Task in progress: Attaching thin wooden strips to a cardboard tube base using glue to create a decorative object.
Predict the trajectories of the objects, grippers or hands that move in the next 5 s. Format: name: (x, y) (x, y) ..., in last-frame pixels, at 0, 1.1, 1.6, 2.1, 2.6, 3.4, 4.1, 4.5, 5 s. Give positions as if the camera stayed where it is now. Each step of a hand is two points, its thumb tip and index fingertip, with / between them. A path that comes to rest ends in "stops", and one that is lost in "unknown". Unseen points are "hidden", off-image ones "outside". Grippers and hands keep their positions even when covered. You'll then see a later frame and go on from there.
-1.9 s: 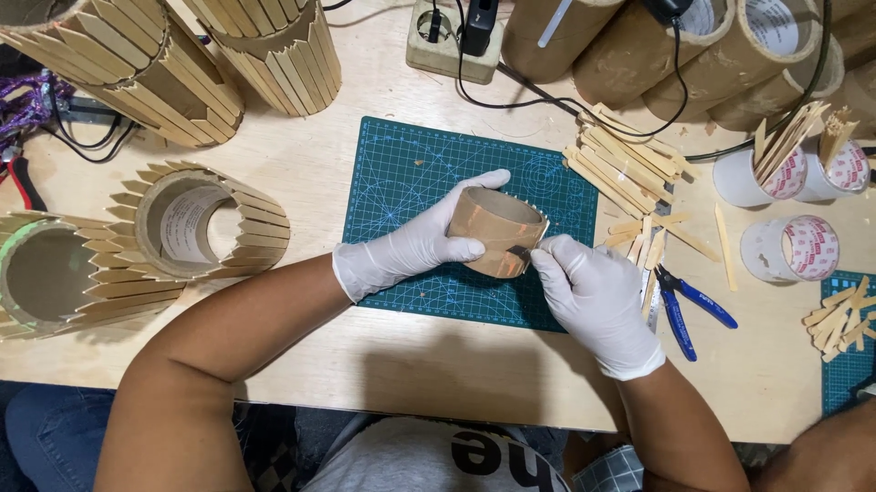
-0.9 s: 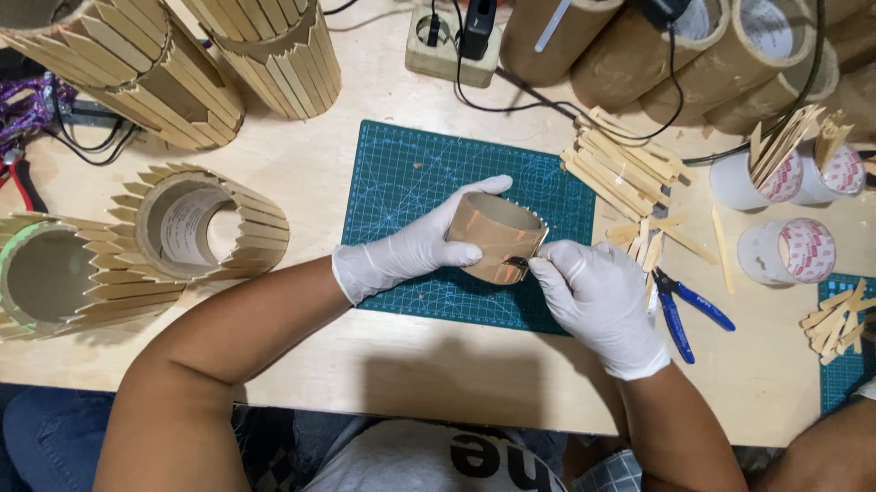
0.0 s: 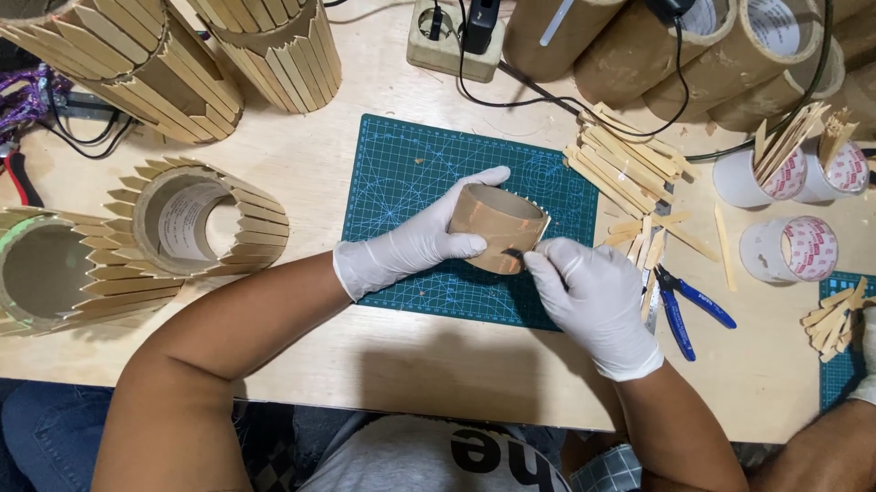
utility knife: (519, 254) (516, 257) (522, 254) (522, 253) (528, 251) (523, 254) (533, 265) stops
left hand: (497, 254)/(506, 177) (493, 249)/(503, 175) (495, 250)/(505, 175) (492, 248)/(502, 173) (489, 242)/(504, 169) (487, 242)/(503, 169) (478, 231)/(498, 167) (479, 228)/(498, 166) (483, 236)/(500, 170)
right hand: (530, 256)/(539, 263) (528, 259)/(539, 263) (534, 257)/(541, 263) (533, 255)/(539, 262) (542, 252)/(545, 264) (534, 255)/(540, 263) (536, 276)/(536, 263) (521, 276)/(533, 263) (520, 278)/(537, 266)

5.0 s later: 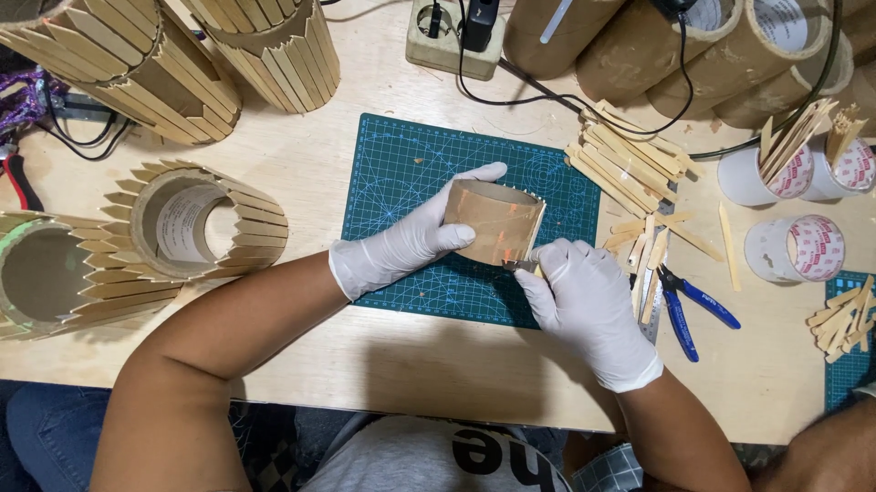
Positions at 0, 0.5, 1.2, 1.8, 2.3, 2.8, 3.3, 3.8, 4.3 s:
utility knife: (527, 267) (530, 260) (530, 253) (526, 257) (530, 252) (528, 253) (534, 257) (528, 266) (568, 238)
left hand: (482, 237)/(499, 169) (485, 242)/(496, 167) (486, 243)/(495, 168) (477, 226)/(493, 161) (482, 233)/(489, 159) (479, 230)/(490, 162) (483, 238)/(503, 174) (492, 257)/(500, 176) (474, 240)/(502, 166)
right hand: (520, 279)/(537, 266) (524, 271)/(538, 274) (525, 260)/(541, 275) (525, 266)/(537, 273) (528, 258)/(540, 271) (525, 260)/(542, 271) (526, 262)/(549, 273) (520, 274)/(549, 270) (571, 245)/(562, 246)

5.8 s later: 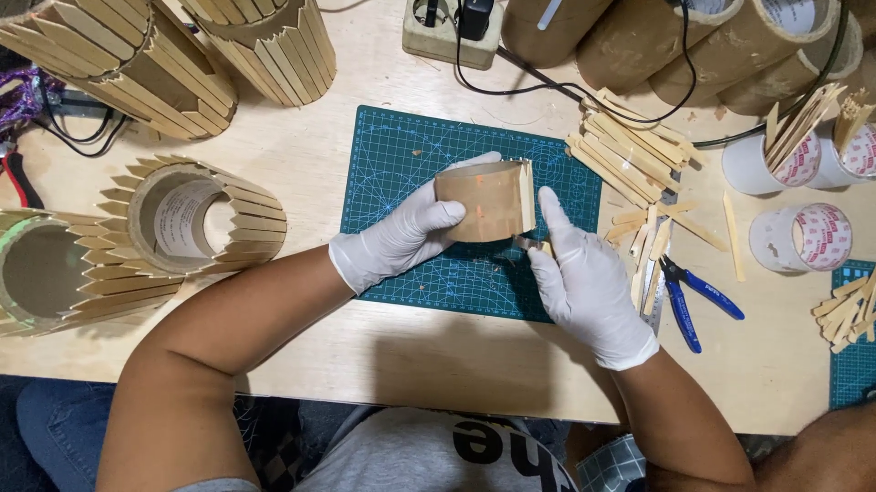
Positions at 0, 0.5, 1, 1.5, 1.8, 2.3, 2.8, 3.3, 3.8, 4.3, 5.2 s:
left hand: (472, 204)/(487, 156) (476, 220)/(491, 158) (474, 225)/(490, 160) (474, 227)/(492, 162) (477, 235)/(490, 157) (476, 238)/(489, 157) (471, 217)/(485, 150) (471, 210)/(487, 149) (478, 233)/(487, 155) (474, 224)/(489, 152) (471, 232)/(490, 151)

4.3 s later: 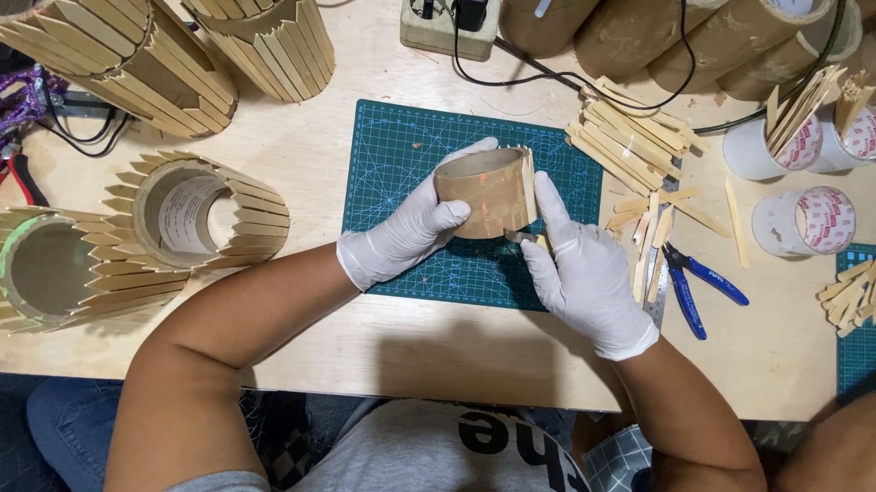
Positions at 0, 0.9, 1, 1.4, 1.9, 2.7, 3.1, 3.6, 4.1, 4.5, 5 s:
short cardboard tube partly covered with wooden strips: (485, 193) (485, 197) (484, 196) (486, 199) (485, 194) (482, 189) (486, 190) (531, 207) (496, 245) (488, 226) (489, 228)
utility knife: (531, 239) (532, 238) (532, 240) (534, 231) (538, 250) (537, 259) (524, 269) (609, 246) (562, 260) (530, 261) (527, 257)
left hand: (473, 212)/(487, 141) (471, 220)/(488, 140) (471, 218)/(488, 141) (470, 222)/(490, 140) (470, 222)/(483, 138) (472, 225)/(476, 132) (478, 233)/(478, 133) (468, 296)/(493, 149) (491, 300)/(508, 195) (493, 281)/(495, 180) (498, 284)/(494, 186)
right hand: (532, 244)/(543, 178) (529, 246)/(542, 181) (532, 248)/(544, 180) (532, 239)/(541, 179) (537, 224)/(517, 252) (534, 230)/(516, 263) (515, 241)/(500, 281) (558, 238)/(557, 226) (531, 255)/(527, 222) (533, 267)/(542, 193) (524, 264)/(537, 193)

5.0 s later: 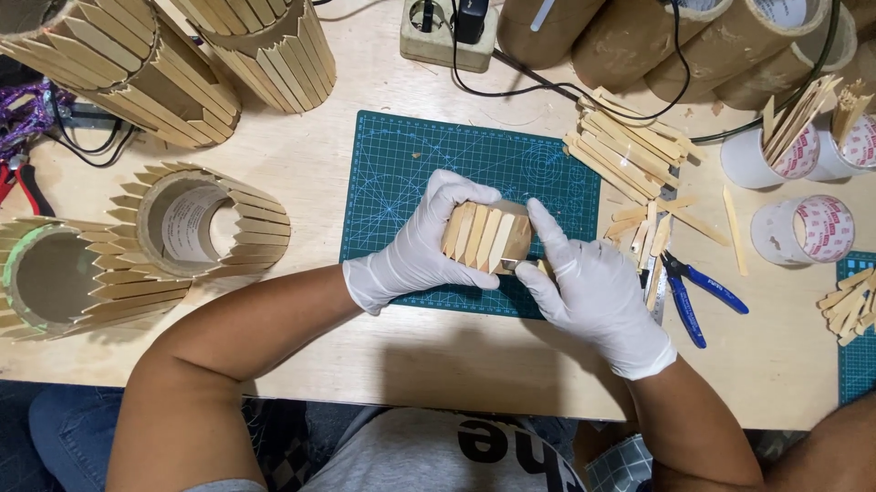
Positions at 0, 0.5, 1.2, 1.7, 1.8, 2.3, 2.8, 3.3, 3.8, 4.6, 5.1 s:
utility knife: (526, 265) (531, 265) (531, 265) (534, 250) (532, 255) (535, 259) (534, 250) (534, 241) (537, 256) stops
right hand: (523, 272)/(535, 202) (529, 271)/(537, 202) (530, 269)/(536, 203) (543, 258)/(534, 210) (538, 263)/(537, 209) (532, 264)/(536, 208) (535, 257)/(530, 210) (543, 250)/(532, 212) stops

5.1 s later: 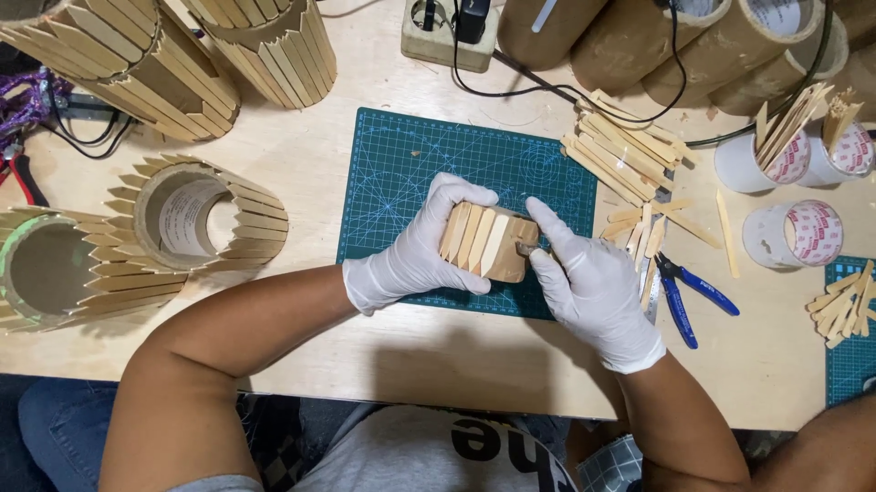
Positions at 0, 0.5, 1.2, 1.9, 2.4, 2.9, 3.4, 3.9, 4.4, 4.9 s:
utility knife: (534, 251) (564, 277) (581, 266) (550, 264) (537, 249) stops
right hand: (540, 255)/(534, 207) (536, 247)/(536, 232) (572, 238)/(562, 244) (549, 234)/(547, 245) (549, 253)/(534, 203) (543, 260)/(528, 215) (543, 254)/(527, 222) (542, 259)/(530, 212) stops

